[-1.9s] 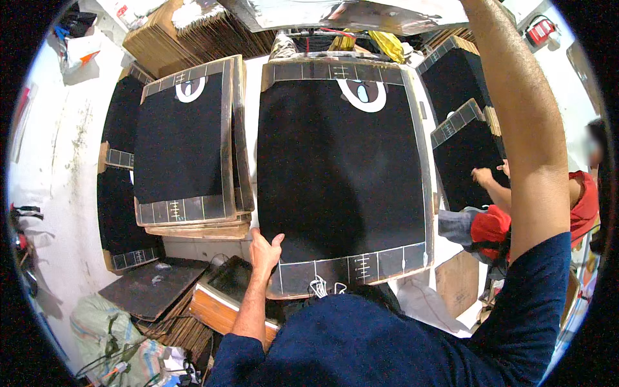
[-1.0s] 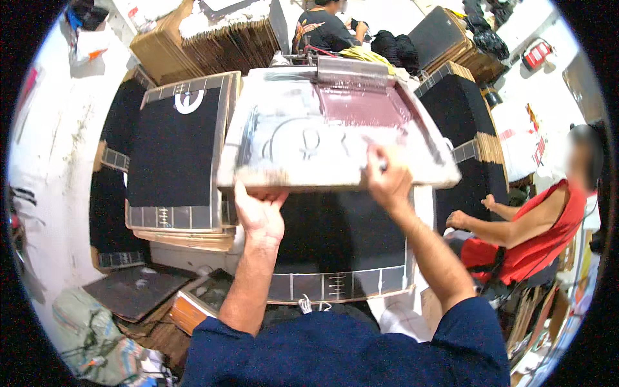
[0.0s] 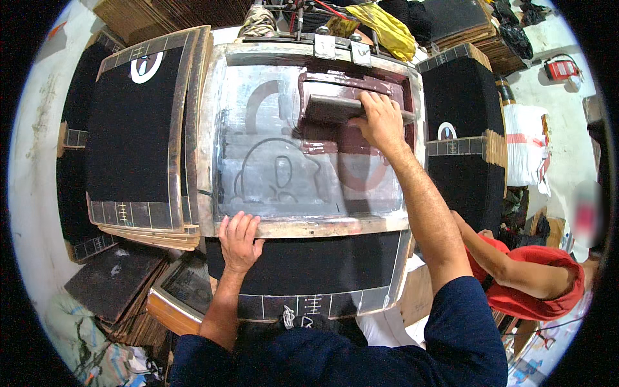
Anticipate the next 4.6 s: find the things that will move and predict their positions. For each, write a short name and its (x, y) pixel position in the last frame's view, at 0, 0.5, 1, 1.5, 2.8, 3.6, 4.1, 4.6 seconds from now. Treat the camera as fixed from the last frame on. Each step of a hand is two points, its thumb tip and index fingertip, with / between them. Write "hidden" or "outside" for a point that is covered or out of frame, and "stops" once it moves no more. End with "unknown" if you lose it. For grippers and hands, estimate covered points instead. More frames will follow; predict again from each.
wooden screen printing frame: (311, 143) (312, 143) (311, 144) (310, 142) (315, 146) (320, 147) (319, 88) outside
squeegee: (356, 106) (361, 115) (354, 109) (356, 118) (361, 111) (358, 67) (358, 67) hidden
right hand: (354, 119)/(360, 99) (362, 122)/(362, 109) (357, 112)/(357, 100) (359, 119)/(356, 110) (359, 114)/(361, 98) (365, 140)/(382, 117) (490, 74)/(504, 58) unknown

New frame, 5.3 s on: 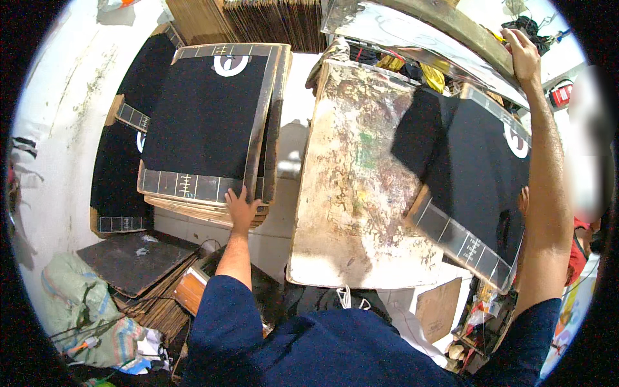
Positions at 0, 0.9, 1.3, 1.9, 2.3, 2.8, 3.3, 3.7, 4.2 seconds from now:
wooden screen printing frame: (426, 44) (438, 44) (440, 45) (437, 41) (439, 42) (430, 35) (433, 104) (382, 146) (374, 147)
squeegee: (430, 62) (430, 62) (430, 62) (430, 62) (430, 62) (430, 62) (430, 62) (430, 62) (415, 89)
board with black shirt: (206, 123) (246, 139) (313, 199) (349, 183) (369, 190) (371, 184) (417, 195) stops
left hand: (257, 200)/(243, 187) (325, 222)/(338, 201) (340, 261)/(338, 243) (279, 228)/(255, 224) (302, 239)/(279, 231) (300, 233)/(273, 224) (333, 167)/(341, 143) (317, 192)/(329, 209) (331, 215)/(337, 198)
right hand: (504, 31)/(503, 29) (498, 23)/(497, 24) (499, 24)/(495, 25) (502, 28)/(502, 28) (501, 19)/(496, 22) (497, 3)/(498, 13) (479, 102)/(477, 102) (412, 125)/(422, 102) (406, 97)/(408, 87)

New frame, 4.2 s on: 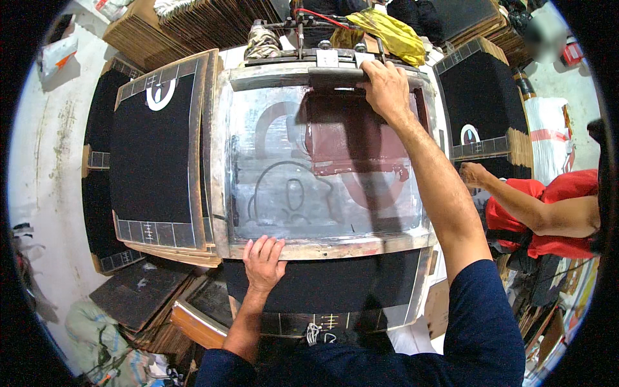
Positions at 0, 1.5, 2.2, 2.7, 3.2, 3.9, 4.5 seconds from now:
wooden screen printing frame: (327, 163) (328, 169) (331, 167) (320, 185) outside outside outside
squeegee: (360, 77) (370, 138) (355, 76) (382, 52) stops
board with black shirt: (160, 155) (160, 155) (160, 155) (160, 155) (160, 155) (156, 152) (151, 164)
left hand: (279, 257)/(280, 241) (284, 260)/(281, 243) (280, 261)/(278, 244) (265, 259)/(243, 220) (217, 227)/(201, 213) (210, 228)/(198, 212) (194, 228)/(187, 201)
right hand: (361, 84)/(362, 70) (369, 135)/(371, 120) (362, 76)/(368, 50) (433, 201)/(469, 162) unknown

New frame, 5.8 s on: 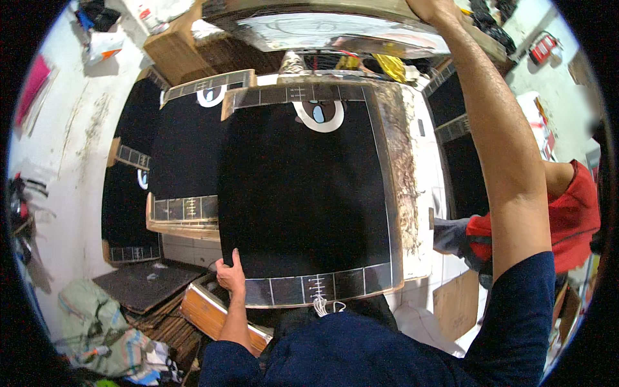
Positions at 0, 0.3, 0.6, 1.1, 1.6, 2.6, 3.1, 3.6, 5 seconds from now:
wooden screen printing frame: (348, 29) (346, 30) (344, 25) (344, 20) (353, 79) (338, 149) (340, 146) (338, 150) (347, 140)
squeegee: (367, 44) (367, 44) (367, 44) (367, 44) (367, 44) (359, 83) (366, 118) (368, 124) (364, 82)
board with black shirt: (305, 192) (340, 187) (343, 188) (341, 184) (354, 177) stops
left hand: (236, 250)/(223, 260) (271, 241)/(250, 242) (276, 247)/(254, 246) (275, 239)/(248, 239) (238, 143)/(260, 127) (299, 219)/(298, 203) (297, 215)/(298, 201) (296, 215)/(299, 201) (309, 205)/(307, 189)
right hand: outside outside outside outside (407, 59)/(409, 53) (361, 90)/(363, 81) (370, 123)/(368, 115) (374, 130)/(370, 122) (377, 171)/(383, 151)

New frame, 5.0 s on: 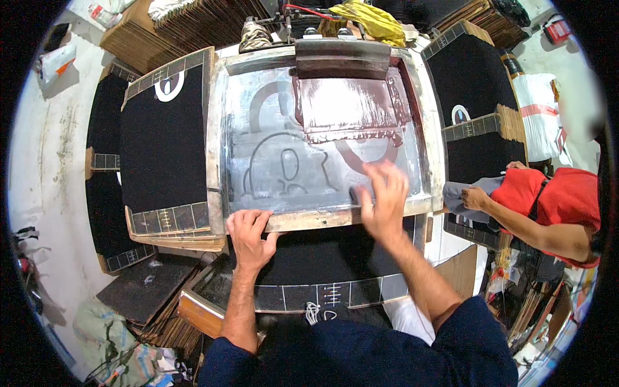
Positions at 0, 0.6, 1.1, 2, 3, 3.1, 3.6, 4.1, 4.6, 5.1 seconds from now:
wooden screen printing frame: (321, 140) outside outside outside outside outside outside outside outside (323, 136)
board with black shirt: (164, 147) (164, 147) (173, 143) (161, 161) (258, 195) (259, 190) (315, 186) (317, 190) (321, 187) (326, 248)
left hand: (275, 229)/(270, 211) (195, 172)/(172, 166) (235, 206)/(216, 193) (216, 229)/(204, 197) (199, 266)/(197, 274) (199, 265)/(200, 273) (247, 253)/(226, 246) (254, 258)/(233, 250) (250, 241)/(220, 230) (221, 208)/(249, 208)

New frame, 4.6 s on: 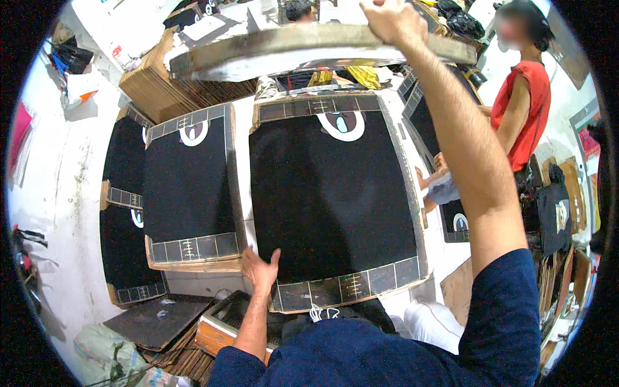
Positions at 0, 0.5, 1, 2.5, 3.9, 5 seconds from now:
wooden screen printing frame: (314, 53) (331, 155) (325, 161) (324, 166) (322, 164) (326, 160)
squeegee: hidden (337, 98) (335, 100) (351, 134) (339, 100) (350, 130)
board with black shirt: (334, 198) (347, 244) stops
left hand: (277, 252)/(249, 245) (255, 217)/(275, 224) (298, 239)/(292, 222) (294, 237)/(291, 224) (293, 238)/(293, 227) (298, 230)/(295, 217)
right hand: (365, 3)/(381, 9) (353, 183)/(358, 167) (337, 111)/(337, 93) (350, 148)/(350, 137) (340, 108)/(339, 97) (351, 142)/(349, 129)

